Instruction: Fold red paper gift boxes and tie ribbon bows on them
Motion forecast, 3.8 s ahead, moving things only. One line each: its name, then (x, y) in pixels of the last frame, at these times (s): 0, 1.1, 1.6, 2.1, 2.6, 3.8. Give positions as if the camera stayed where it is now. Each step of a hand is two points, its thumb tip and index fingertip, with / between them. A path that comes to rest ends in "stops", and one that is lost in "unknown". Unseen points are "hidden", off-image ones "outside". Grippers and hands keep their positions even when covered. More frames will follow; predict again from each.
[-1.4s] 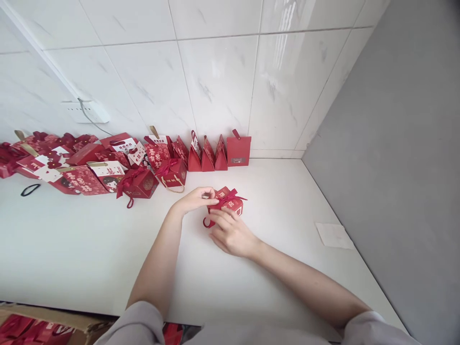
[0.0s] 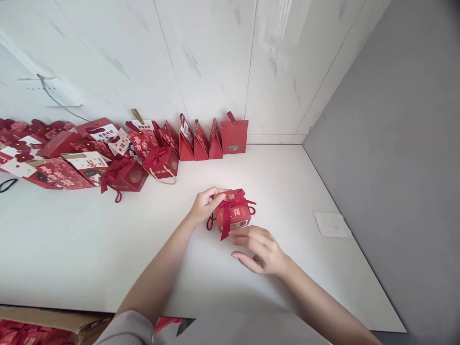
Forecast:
left hand: (224, 193)/(219, 198) (211, 209)/(214, 220) (214, 213)/(218, 224) (216, 212)/(220, 224) (213, 212)/(216, 223) (217, 213)/(215, 226)
right hand: (238, 249)/(233, 244) (251, 206)/(249, 205) (247, 206)/(247, 203) (246, 207)/(248, 203) (242, 212)/(242, 216) (243, 188)/(230, 192)

